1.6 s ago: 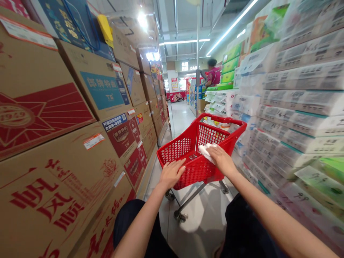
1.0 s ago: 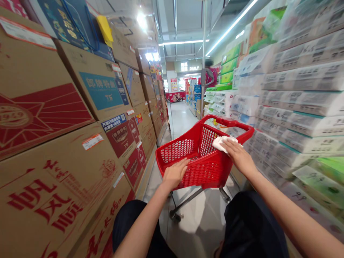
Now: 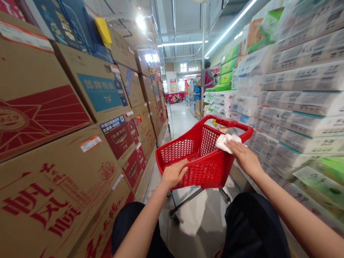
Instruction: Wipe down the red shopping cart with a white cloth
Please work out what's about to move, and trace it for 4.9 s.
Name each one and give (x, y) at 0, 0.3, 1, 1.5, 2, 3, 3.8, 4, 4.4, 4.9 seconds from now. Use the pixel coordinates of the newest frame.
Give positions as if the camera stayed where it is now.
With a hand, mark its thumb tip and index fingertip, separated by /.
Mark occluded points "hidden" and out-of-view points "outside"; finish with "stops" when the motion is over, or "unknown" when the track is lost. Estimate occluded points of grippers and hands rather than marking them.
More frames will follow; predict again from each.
red shopping cart: (199, 158) (200, 158) (203, 158) (203, 157) (203, 157) (200, 155) (195, 155) stops
white cloth: (228, 143) (216, 150) (206, 156) (202, 158) (214, 153) (200, 171) (202, 172) (195, 173) (195, 175) (181, 170)
left hand: (187, 168)/(189, 161) (190, 168)/(191, 161) (193, 171)/(193, 159) (183, 172)/(186, 159) (189, 175)/(189, 159) (190, 178)/(189, 160) (191, 177)/(193, 174) (183, 169)/(187, 169) (198, 175)/(199, 168) (183, 174)/(189, 167)
right hand: (235, 154)/(224, 144) (221, 160)/(211, 149) (211, 163)/(202, 154) (206, 165)/(197, 156) (216, 161)/(206, 153) (206, 181)/(194, 171) (197, 180)/(198, 160) (201, 182)/(202, 163) (201, 185)/(202, 167) (210, 182)/(208, 166)

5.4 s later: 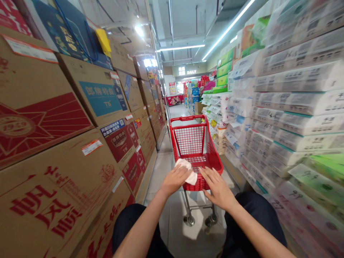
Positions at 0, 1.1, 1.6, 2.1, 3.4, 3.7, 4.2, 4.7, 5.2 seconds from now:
red shopping cart: (193, 156) (187, 156) stops
white cloth: (186, 171) (184, 159) (186, 158) (191, 159) (195, 164) (197, 162) (191, 161) (209, 172) (206, 170)
left hand: (187, 179)/(193, 172) (185, 167)/(192, 160) (185, 167)/(193, 159) (190, 169)/(198, 161) (202, 176)/(204, 163) (204, 177)/(202, 156) (185, 170)/(186, 153) (183, 170)/(185, 153) (187, 173)/(188, 157)
right hand: (207, 188)/(201, 171) (207, 182)/(211, 162) (209, 182)/(212, 165) (214, 180)/(214, 163) (206, 184)/(211, 165) (203, 173)/(203, 158) (188, 168)/(188, 155) (214, 178)/(207, 165) (201, 171)/(197, 158)

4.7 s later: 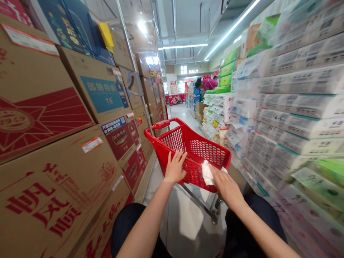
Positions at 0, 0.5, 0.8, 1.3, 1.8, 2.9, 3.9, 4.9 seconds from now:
white cloth: (212, 173) (209, 171) (222, 175) (202, 167) (217, 176) (221, 171) (221, 167) (201, 166)
left hand: (184, 170)/(187, 153) (189, 173)/(190, 157) (186, 173)/(188, 157) (187, 174)/(190, 157) (185, 170)/(185, 154) (199, 188)/(194, 166) (197, 185)/(193, 162) (185, 191)/(187, 169)
right hand: (216, 180)/(210, 166) (203, 172)/(199, 158) (223, 185)/(212, 171) (199, 172)/(192, 159) (217, 187)/(209, 171) (221, 179)/(212, 173) (223, 176)/(214, 168) (209, 176)/(197, 167)

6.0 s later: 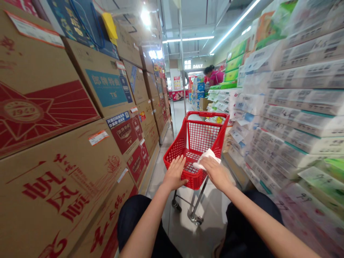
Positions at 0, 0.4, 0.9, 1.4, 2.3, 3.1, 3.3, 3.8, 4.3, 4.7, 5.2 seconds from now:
white cloth: (207, 161) (192, 168) (206, 156) (214, 146) (212, 151) (229, 140) (226, 143) (233, 139) (231, 139) (220, 146) (203, 156)
left hand: (186, 181)/(186, 159) (177, 177)/(176, 156) (187, 179)/(183, 156) (186, 167)/(189, 158) (183, 170)/(190, 162) (200, 168)/(200, 153) (200, 169)/(201, 154) (198, 172)/(200, 155) (202, 173)/(204, 155) (200, 173)/(202, 156) (188, 168)/(189, 154)
right hand: (207, 170)/(198, 163) (200, 178)/(187, 170) (207, 165)/(198, 155) (215, 155)/(207, 147) (215, 161)/(205, 151) (229, 149)/(221, 141) (225, 152)/(217, 143) (231, 148)/(224, 139) (230, 149)/(222, 141) (222, 155)/(213, 147) (206, 166)/(196, 156)

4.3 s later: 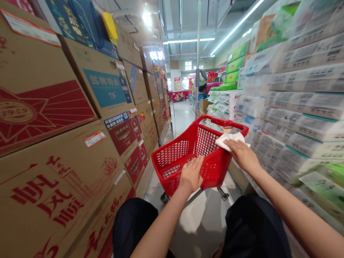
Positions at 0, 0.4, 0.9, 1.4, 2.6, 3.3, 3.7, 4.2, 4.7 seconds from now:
red shopping cart: (195, 158) (197, 157) (200, 155) (200, 155) (197, 153) (202, 152) (199, 153) (199, 151) (197, 150)
white cloth: (231, 142) (220, 148) (202, 158) (210, 155) (202, 163) (222, 162) (216, 166) (212, 168) (227, 165)
left hand: (201, 176)/(203, 157) (199, 175)/(201, 158) (187, 171)/(188, 156) (193, 170)/(193, 155) (191, 178)/(186, 158) (193, 172)/(192, 163) (189, 171)/(190, 164) (197, 178)/(198, 165) (197, 178)/(203, 162)
right hand: (230, 151)/(222, 143) (222, 157)/(212, 149) (205, 169)/(195, 158) (212, 164)/(203, 155) (204, 173)/(195, 163) (222, 173)/(212, 162) (219, 179)/(209, 166) (210, 179)/(203, 164) (224, 175)/(219, 160)

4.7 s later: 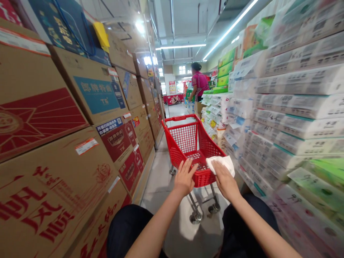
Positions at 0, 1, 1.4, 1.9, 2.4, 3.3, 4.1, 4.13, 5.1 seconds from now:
red shopping cart: (191, 152) (192, 156) (194, 158) (195, 162) (198, 165) (203, 167) (202, 166) (202, 166) (198, 165)
white cloth: (220, 166) (225, 171) (239, 170) (228, 167) (217, 166) (194, 159) (199, 161) (202, 162) (228, 169)
left hand: (192, 179)/(198, 164) (207, 178)/(212, 159) (191, 167)/(196, 154) (188, 167)/(194, 153) (195, 170)/(197, 156) (182, 162)/(185, 148) (180, 163)/(185, 150) (180, 164)/(186, 150) (184, 166)/(190, 155)
right hand: (218, 176)/(212, 161) (221, 181)/(216, 166) (236, 179)/(233, 165) (224, 176)/(218, 161) (212, 172)/(207, 157) (190, 167)/(184, 152) (197, 169)/(189, 155) (200, 170)/(192, 156) (225, 177)/(216, 162)

